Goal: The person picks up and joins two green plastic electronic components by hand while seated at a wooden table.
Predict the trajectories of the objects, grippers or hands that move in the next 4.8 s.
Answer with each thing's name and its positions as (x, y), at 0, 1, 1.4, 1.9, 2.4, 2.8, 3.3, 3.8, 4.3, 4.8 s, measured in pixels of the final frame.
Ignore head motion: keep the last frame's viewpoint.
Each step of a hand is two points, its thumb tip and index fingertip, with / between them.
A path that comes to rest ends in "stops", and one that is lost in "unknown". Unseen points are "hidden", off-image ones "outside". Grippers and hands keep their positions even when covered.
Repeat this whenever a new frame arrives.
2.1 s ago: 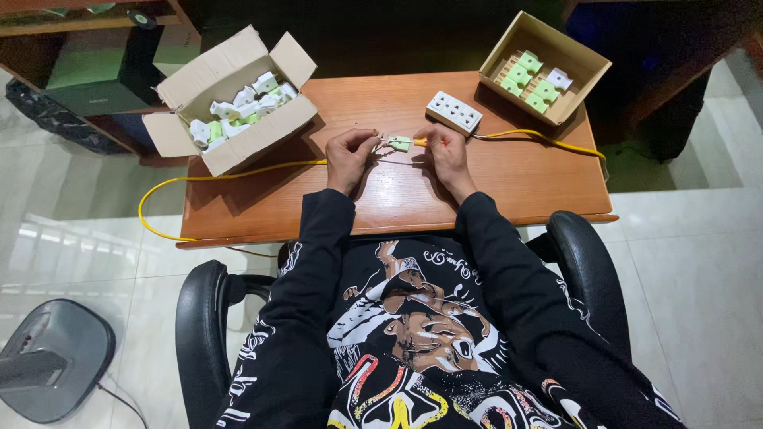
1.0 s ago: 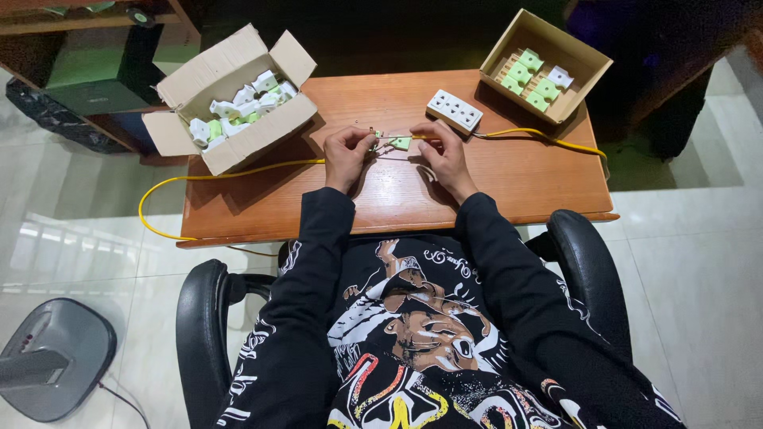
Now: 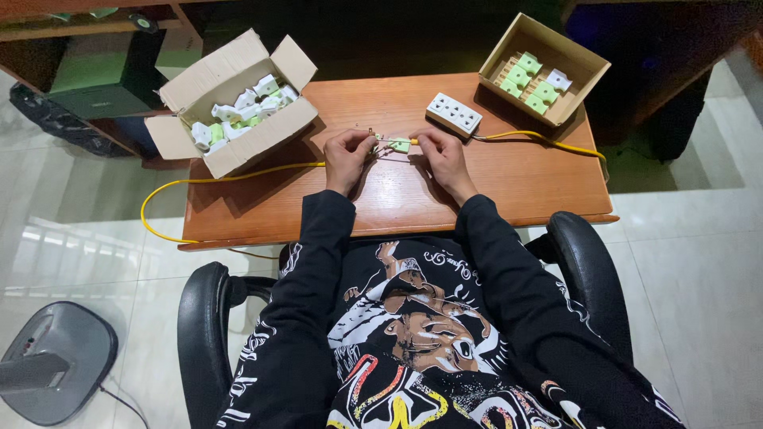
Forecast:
left hand: (373, 136)/(371, 131) (374, 136)/(373, 130) (365, 130)/(362, 123) (355, 127)/(352, 121) (355, 141)/(356, 137) (378, 145)/(377, 134) (385, 146)/(382, 131) (375, 136)/(373, 132) (378, 138)/(374, 132) (375, 138)/(368, 125)
right hand: (418, 135)/(409, 133) (417, 139)/(411, 130) (424, 132)/(420, 123) (423, 131)/(419, 124) (422, 132)/(419, 126) (422, 134)/(418, 126) (426, 132)/(423, 123) (423, 136)/(420, 126) (414, 141)/(408, 135) (415, 138)/(409, 134)

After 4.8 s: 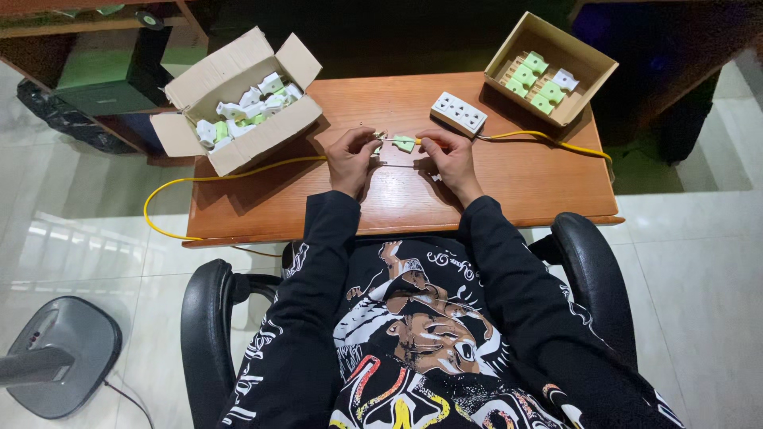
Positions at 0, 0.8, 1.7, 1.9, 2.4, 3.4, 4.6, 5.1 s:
right hand: (420, 138)/(414, 133) (417, 138)/(413, 134) (432, 133)/(424, 128) (433, 131)/(426, 126) (432, 133)/(426, 128) (431, 138)/(425, 132) (432, 144)/(426, 129) (437, 132)/(426, 128)

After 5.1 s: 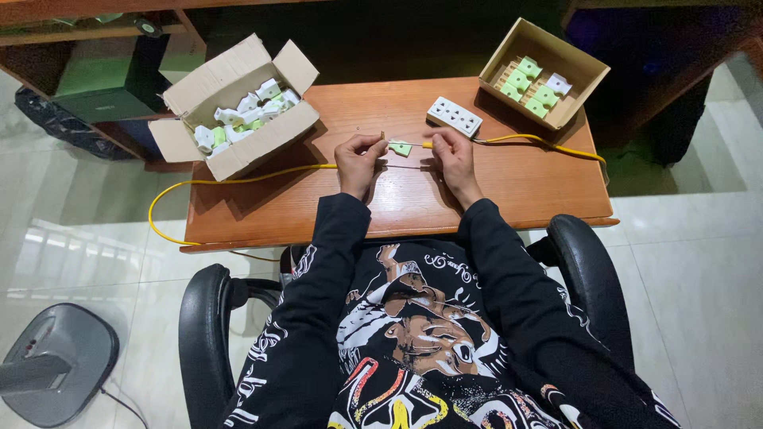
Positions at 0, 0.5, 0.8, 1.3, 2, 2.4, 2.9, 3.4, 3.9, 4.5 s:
small brass plug prong: (383, 136) (385, 137) (382, 135) (385, 135) (367, 127) (374, 126) (373, 131) stops
left hand: (387, 139)/(382, 133) (391, 141)/(384, 135) (386, 139)/(380, 132) (389, 140)/(382, 132) (370, 128)/(363, 122) (373, 128)/(369, 123) (371, 130)/(368, 128) (370, 152)/(363, 137) (354, 137)/(352, 127) (360, 144)/(361, 137)

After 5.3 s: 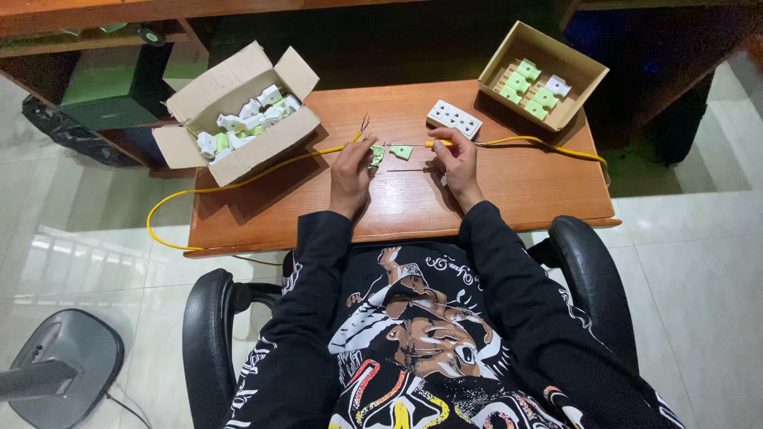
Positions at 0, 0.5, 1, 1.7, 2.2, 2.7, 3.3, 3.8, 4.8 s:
left hand: (370, 156)/(377, 138) (383, 152)/(381, 139) (387, 152)/(380, 140) (398, 158)/(391, 154) stops
right hand: (434, 138)/(429, 129) (424, 146)/(418, 137) (422, 144)/(416, 138) (425, 139)/(422, 135) (426, 141)/(435, 134) (422, 141)/(432, 143) (422, 141)/(434, 148) (423, 141)/(436, 129) (416, 146)/(431, 136)

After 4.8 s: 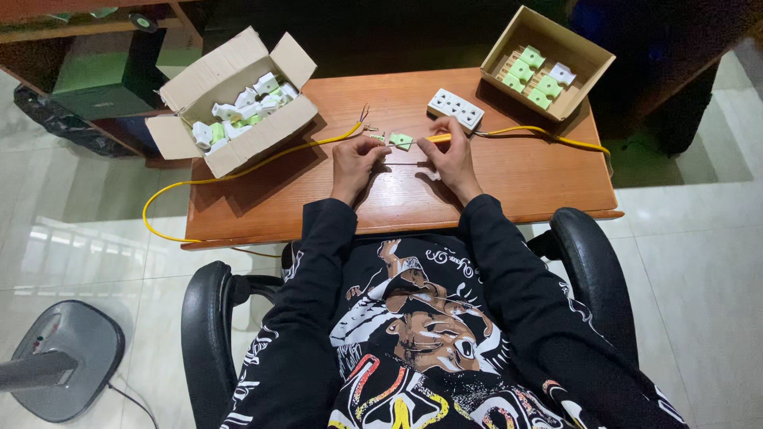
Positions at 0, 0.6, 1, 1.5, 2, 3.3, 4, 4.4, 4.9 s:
small brass plug prong: (372, 129) (372, 129) (372, 129) (372, 129) (372, 129) (372, 129) (372, 129) (371, 118) (392, 135)
left hand: (393, 149)/(388, 144) (395, 149)/(389, 144) (396, 150)/(390, 144) (393, 149)/(388, 144) (393, 150)/(388, 144) (391, 153)/(383, 141) (370, 131)/(371, 126) (361, 121)/(364, 125) (382, 133)/(382, 141)
right hand: (417, 137)/(433, 127) (421, 137)/(433, 122) (422, 137)/(434, 132) (420, 134)/(429, 134) (422, 136)/(430, 131) (433, 130)/(437, 127) (433, 130)/(437, 127) (432, 132)/(436, 128) (422, 137)/(426, 134)

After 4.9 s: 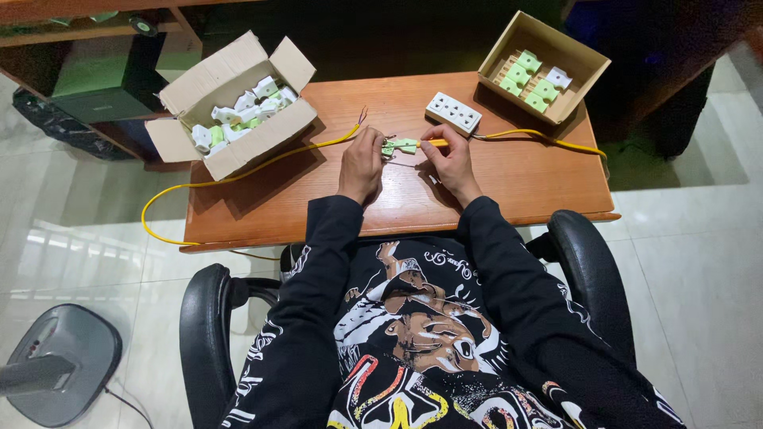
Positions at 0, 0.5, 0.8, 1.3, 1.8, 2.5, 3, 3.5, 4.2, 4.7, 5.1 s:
small brass plug prong: (391, 137) (390, 131) (388, 131) hidden hidden (372, 133) stops
left hand: (381, 135)/(381, 143) (383, 136)/(383, 140) (379, 135)/(378, 139) (401, 151)/(398, 152) (411, 159)/(412, 156) (372, 132)/(371, 124) (378, 134)/(376, 129) stops
right hand: (421, 139)/(424, 136) (429, 133)/(430, 130) (428, 134)/(430, 131) (413, 145)/(413, 133) (408, 155)/(413, 140) (413, 145)/(414, 137) (414, 144)/(415, 136) (412, 144)/(414, 136) (414, 141)/(416, 134) (425, 133)/(427, 143) (431, 129)/(433, 131)

